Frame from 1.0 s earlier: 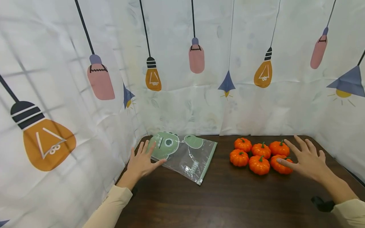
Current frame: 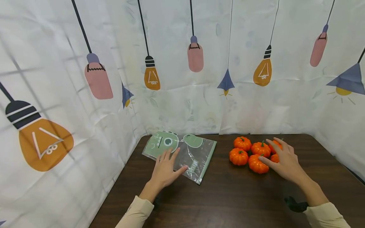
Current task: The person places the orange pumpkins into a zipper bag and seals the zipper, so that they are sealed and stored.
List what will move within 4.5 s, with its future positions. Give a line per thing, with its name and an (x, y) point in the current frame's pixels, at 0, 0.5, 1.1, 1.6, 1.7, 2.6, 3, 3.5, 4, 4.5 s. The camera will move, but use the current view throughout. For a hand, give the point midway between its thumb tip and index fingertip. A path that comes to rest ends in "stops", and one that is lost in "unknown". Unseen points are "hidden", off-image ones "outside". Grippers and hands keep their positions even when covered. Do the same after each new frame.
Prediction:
clear zipper bag with green cartoon print: (182, 155) (182, 155) (182, 155) (182, 155) (182, 155) (181, 153) (181, 153) (182, 153) (181, 151) (180, 147)
small orange pumpkin: (238, 156) (238, 156) (238, 156) (238, 156) (238, 156) (235, 155) (234, 157) (230, 159) (227, 159) (227, 160)
left hand: (177, 159) (182, 155) (191, 162) (195, 171) (195, 172) (195, 179) (194, 178) (193, 177) (190, 177) (189, 168)
right hand: (260, 149) (250, 145) (236, 144) (231, 146) (230, 147) (228, 153) (227, 154) (226, 157) (223, 160) (224, 160)

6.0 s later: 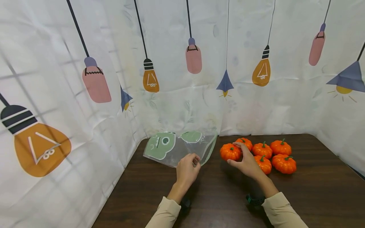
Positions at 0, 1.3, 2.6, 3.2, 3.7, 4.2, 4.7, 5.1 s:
clear zipper bag with green cartoon print: (180, 148) (185, 149) (189, 149) stops
small orange pumpkin: (230, 153) (224, 154) (222, 158) (220, 163) stops
left hand: (193, 164) (199, 167) (202, 169) stops
right hand: (226, 153) (220, 155) (219, 158) (217, 163) (217, 166) stops

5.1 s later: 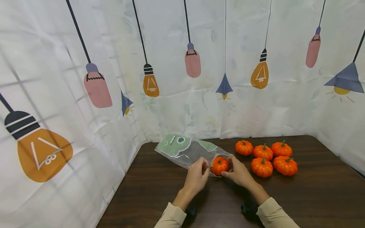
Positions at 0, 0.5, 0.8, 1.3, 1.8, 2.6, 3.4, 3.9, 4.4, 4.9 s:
small orange pumpkin: (220, 166) (217, 165) (213, 164) stops
right hand: (220, 169) (219, 169) (215, 170) (227, 158) (247, 155) (257, 159) (253, 166) (252, 169) stops

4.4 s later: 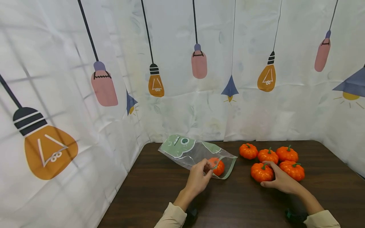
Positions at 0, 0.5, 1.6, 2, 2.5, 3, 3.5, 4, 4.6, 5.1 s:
small orange pumpkin: (262, 173) (262, 173) (256, 163) (252, 163) (246, 165) (242, 166) (237, 170) (233, 173) (231, 172) (228, 171)
right hand: (258, 173) (257, 173) (252, 163) (249, 163) (243, 165) (238, 166) (233, 171) (230, 174) (228, 173) (224, 172)

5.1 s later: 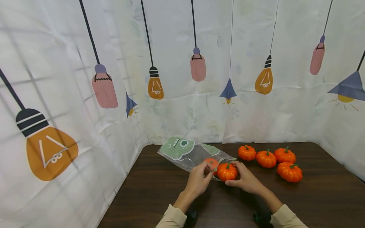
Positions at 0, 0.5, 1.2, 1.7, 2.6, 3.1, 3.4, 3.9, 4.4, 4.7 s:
small orange pumpkin: (211, 165) (208, 163) (204, 162) (202, 162) (197, 160) stops
small orange pumpkin: (227, 172) (225, 170) (223, 170) (220, 170) (214, 168) stops
right hand: (223, 173) (221, 171) (222, 172) (223, 173) (219, 173) (229, 166) (236, 161) (253, 153) (258, 154) (259, 156)

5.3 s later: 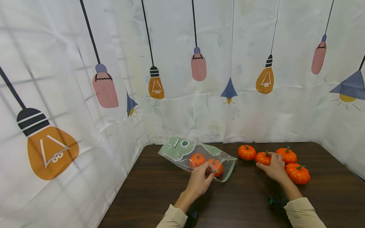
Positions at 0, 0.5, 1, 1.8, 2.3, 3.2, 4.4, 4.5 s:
small orange pumpkin: (263, 159) (263, 160) (263, 161) (265, 157) (264, 154) (259, 152) (249, 158) (247, 158)
right hand: (260, 160) (261, 161) (260, 162) (261, 158) (259, 155) (256, 152) (247, 158) (245, 159)

